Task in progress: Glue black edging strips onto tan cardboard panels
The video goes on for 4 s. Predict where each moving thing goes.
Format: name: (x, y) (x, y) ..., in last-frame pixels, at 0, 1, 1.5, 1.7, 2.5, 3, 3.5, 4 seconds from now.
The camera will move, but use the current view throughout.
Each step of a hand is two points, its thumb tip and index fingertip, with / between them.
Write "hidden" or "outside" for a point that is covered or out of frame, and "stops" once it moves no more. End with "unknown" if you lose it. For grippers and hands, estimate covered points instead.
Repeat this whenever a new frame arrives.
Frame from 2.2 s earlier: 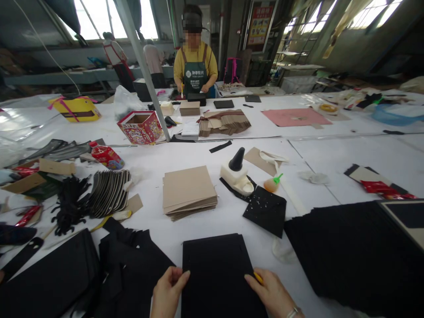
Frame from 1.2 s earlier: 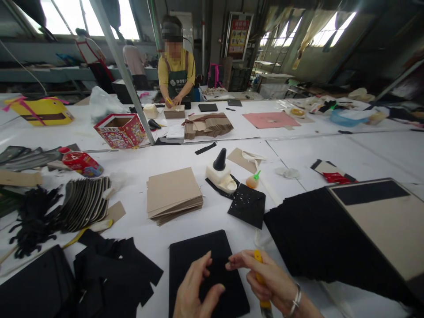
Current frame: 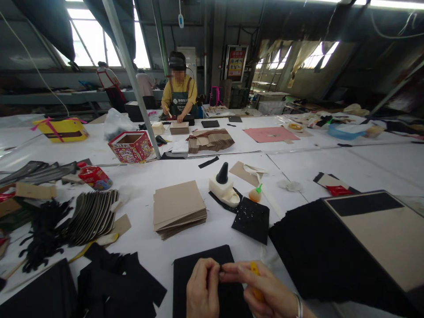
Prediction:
yellow-handled glue brush: (256, 281) (233, 271) (215, 241) (210, 232) (196, 210) (247, 189) (241, 191) hidden
left hand: (212, 268)/(218, 273) (198, 274)/(202, 285) (92, 289)/(102, 286) (121, 230)/(115, 216) (156, 184)/(158, 187) (175, 217)/(173, 223) (180, 224)/(181, 212) (181, 222)/(182, 227)
right hand: (241, 262)/(229, 270) (214, 265)/(207, 264) unknown

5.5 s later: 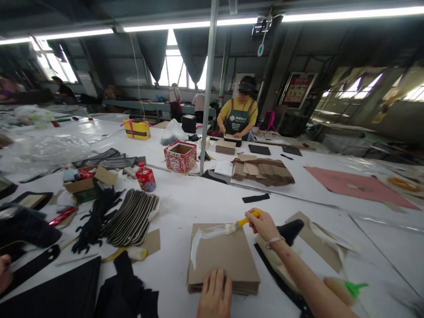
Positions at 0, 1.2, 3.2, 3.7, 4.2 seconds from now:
yellow-handled glue brush: (242, 222) outside outside hidden hidden
tan cardboard panel: (222, 253) (226, 243) outside outside outside
left hand: (225, 289)/(229, 279) (217, 264)/(221, 267) unknown
right hand: (245, 212)/(245, 218) outside outside unknown

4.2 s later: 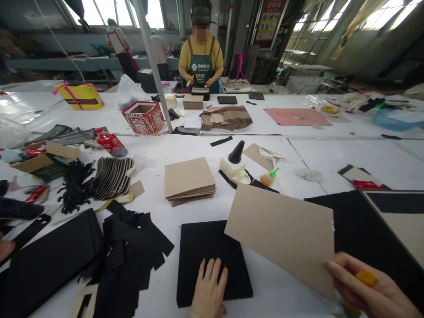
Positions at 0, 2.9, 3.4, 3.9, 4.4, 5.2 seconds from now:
yellow-handled glue brush: (359, 287) hidden hidden (274, 275) (255, 258) (252, 255)
tan cardboard panel: (284, 235) hidden hidden (223, 269) (214, 256) (214, 252)

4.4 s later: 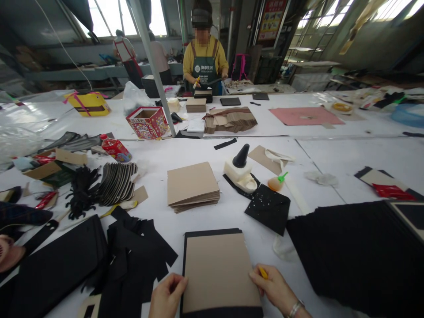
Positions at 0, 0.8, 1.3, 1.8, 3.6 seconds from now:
yellow-handled glue brush: (264, 274) (260, 269) (259, 268) (258, 268) (249, 266)
tan cardboard panel: (219, 270) (219, 264) (219, 263) (218, 266) (210, 269)
right hand: (249, 272)/(256, 284) (247, 267)/(253, 279) (251, 271)/(254, 277) (249, 270)/(253, 277) (247, 262)/(252, 274)

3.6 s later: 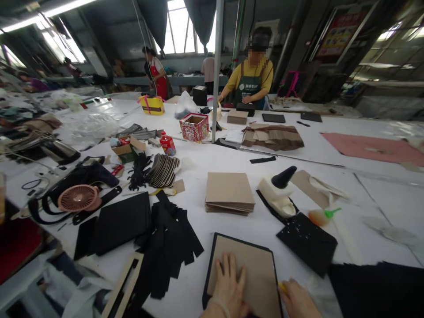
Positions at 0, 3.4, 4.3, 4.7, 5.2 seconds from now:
yellow-handled glue brush: (283, 289) (277, 277) (308, 302) (288, 260) (282, 257)
black edging strip: hidden (190, 243) (253, 273) (249, 251) (248, 249)
left hand: (258, 309)/(248, 268) (182, 238)/(182, 237) (229, 258)/(222, 265) (226, 242)/(221, 250) (225, 239)/(222, 247)
right hand: (281, 284)/(285, 299) (258, 268)/(253, 257) (283, 280)/(290, 287) (277, 257)/(282, 264) (274, 252)/(279, 263)

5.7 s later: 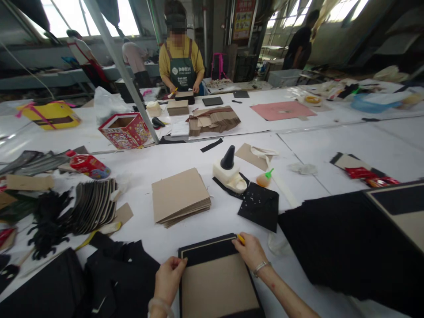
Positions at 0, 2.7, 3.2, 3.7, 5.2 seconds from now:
yellow-handled glue brush: (242, 240) (287, 270) (266, 296) (264, 288) (262, 183)
black slotted panel: (46, 289) hidden (193, 295) (221, 292) (210, 246)
right hand: (235, 239)/(241, 248) (270, 268)/(280, 280) (247, 293)/(245, 292) (251, 286)/(261, 299) (268, 167)/(264, 179)

